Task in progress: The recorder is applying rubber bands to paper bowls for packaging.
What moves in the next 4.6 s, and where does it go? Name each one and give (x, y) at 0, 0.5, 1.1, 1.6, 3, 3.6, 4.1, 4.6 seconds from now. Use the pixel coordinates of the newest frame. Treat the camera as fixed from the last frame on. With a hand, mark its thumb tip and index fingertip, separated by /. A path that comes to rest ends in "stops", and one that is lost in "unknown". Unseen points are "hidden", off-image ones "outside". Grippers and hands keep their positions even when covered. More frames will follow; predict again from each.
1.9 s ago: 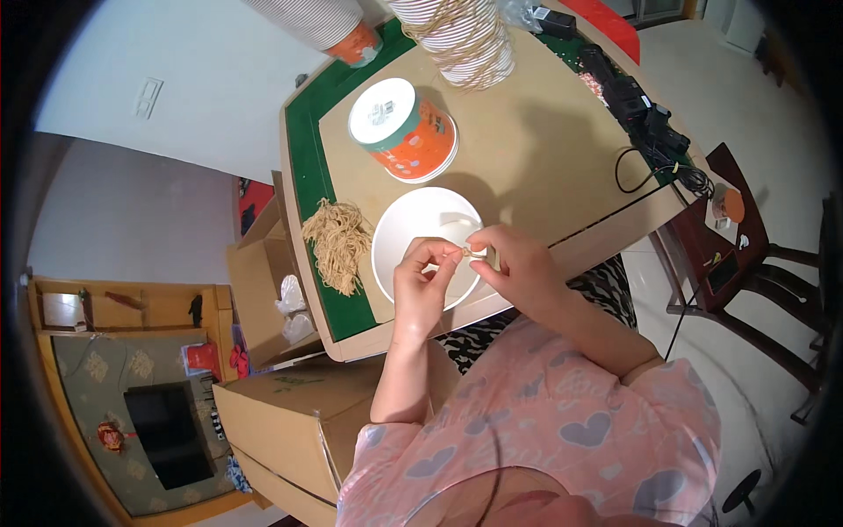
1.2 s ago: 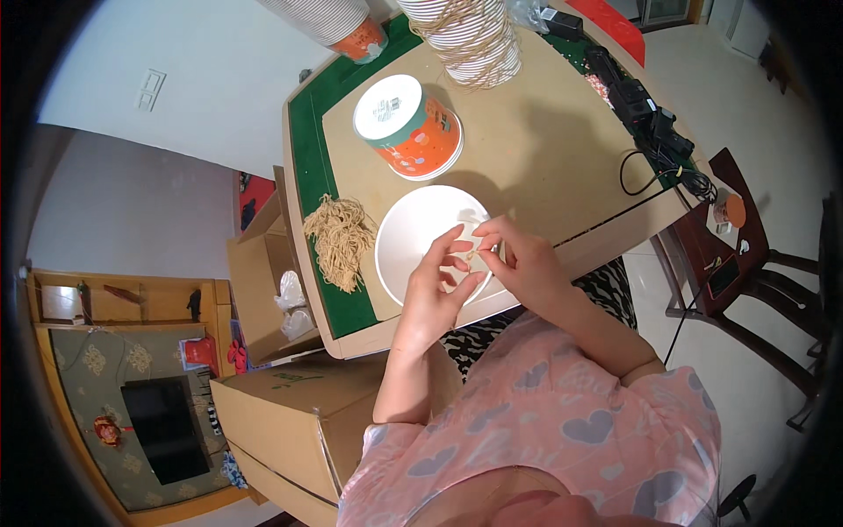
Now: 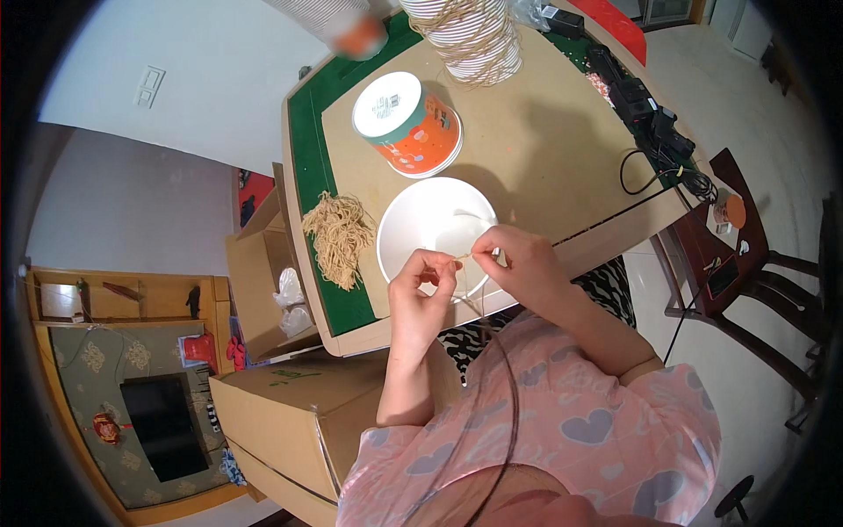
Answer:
orange paper bowl with white interior: (437, 237) (438, 235) (438, 238) (437, 237) (446, 189) (436, 196) (413, 238) (440, 220)
piece of tan twine: (465, 258) (471, 266) (469, 261) (474, 273) (462, 240) (513, 215) (456, 273) (533, 265)
left hand: (452, 266)/(453, 257) (460, 266)/(456, 259) (457, 263)/(453, 260) (462, 275)/(461, 273) (455, 248)/(412, 204) (482, 250)/(480, 239) (426, 295)/(424, 288) (512, 249)/(502, 227)
right hand: (480, 255)/(485, 250) (481, 255)/(488, 251) (478, 255)/(480, 250) (487, 267)/(490, 262) (487, 285)/(476, 249) (569, 192)/(555, 179) (571, 223)/(569, 188) (550, 255)/(552, 253)

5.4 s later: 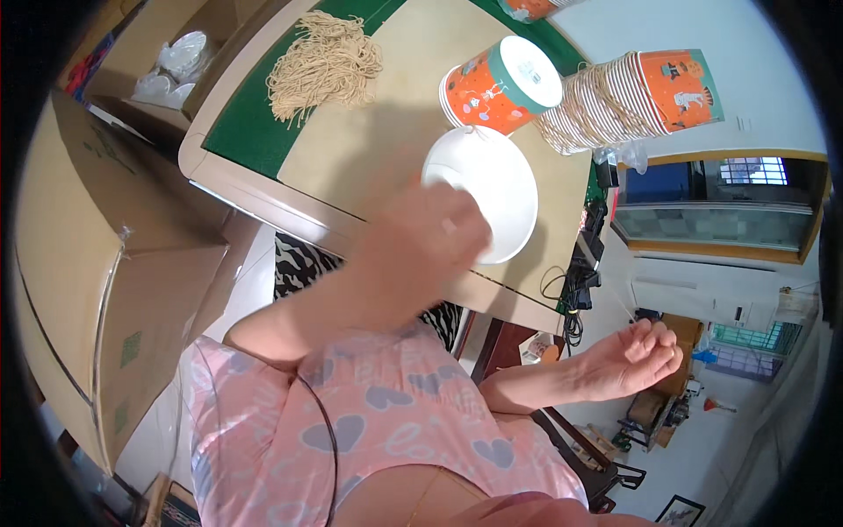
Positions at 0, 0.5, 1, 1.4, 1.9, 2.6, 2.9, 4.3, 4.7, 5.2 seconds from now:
orange paper bowl with white interior: (479, 192) (478, 153) (489, 166) (488, 165) (484, 163) (482, 150) (483, 149) (475, 161) stops
piece of tan twine: (473, 133) (477, 151) (489, 172) (488, 173) (488, 168) (491, 156) (495, 155) (468, 216) (477, 209) (475, 205)
left hand: (473, 252)/(483, 236) (495, 216)/(483, 209) (497, 233)/(506, 219) (497, 230)/(503, 217) (502, 230)/(498, 216) (496, 211)/(494, 199) (496, 210)/(493, 197) (460, 212)/(462, 205) (482, 299)/(500, 276) (464, 269)/(462, 260)
right hand: (667, 345)/(664, 345) (531, 278)/(536, 278) (517, 225)/(522, 223) (513, 226)/(518, 224) (513, 226)/(518, 225) (506, 224)/(513, 220) (506, 213)/(514, 208) (505, 268)/(518, 260) (488, 280)/(503, 270) (456, 272)/(469, 260)

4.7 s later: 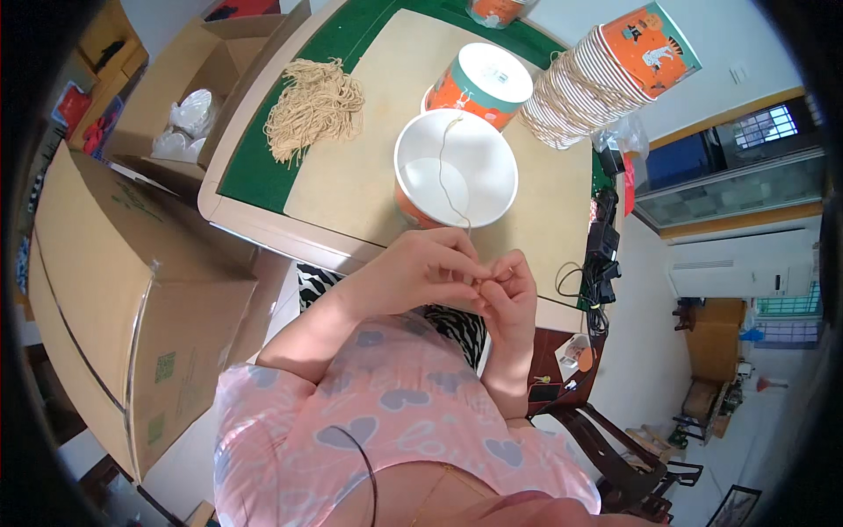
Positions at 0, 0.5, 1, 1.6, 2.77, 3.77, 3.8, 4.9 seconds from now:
orange paper bowl with white interior: (454, 170) (454, 170) (454, 170) (454, 170) (447, 165) (431, 168) stops
piece of tan twine: (458, 213) (456, 210) (455, 205) (451, 178) (447, 159) (423, 168) (424, 169) (431, 167)
left hand: (470, 298)/(485, 273) (449, 271)/(445, 262) (440, 278)/(424, 270) (448, 243)/(464, 219) (464, 217)/(465, 210) (458, 218)/(455, 211) (457, 222)/(456, 214) (468, 228)/(473, 222)
right hand: (482, 281)/(496, 269) (450, 277)/(460, 264) (437, 280)/(435, 278) (457, 262)/(455, 266) (474, 231)/(470, 230) (472, 234)/(470, 232) (473, 235)/(471, 232) (474, 230)/(480, 229)

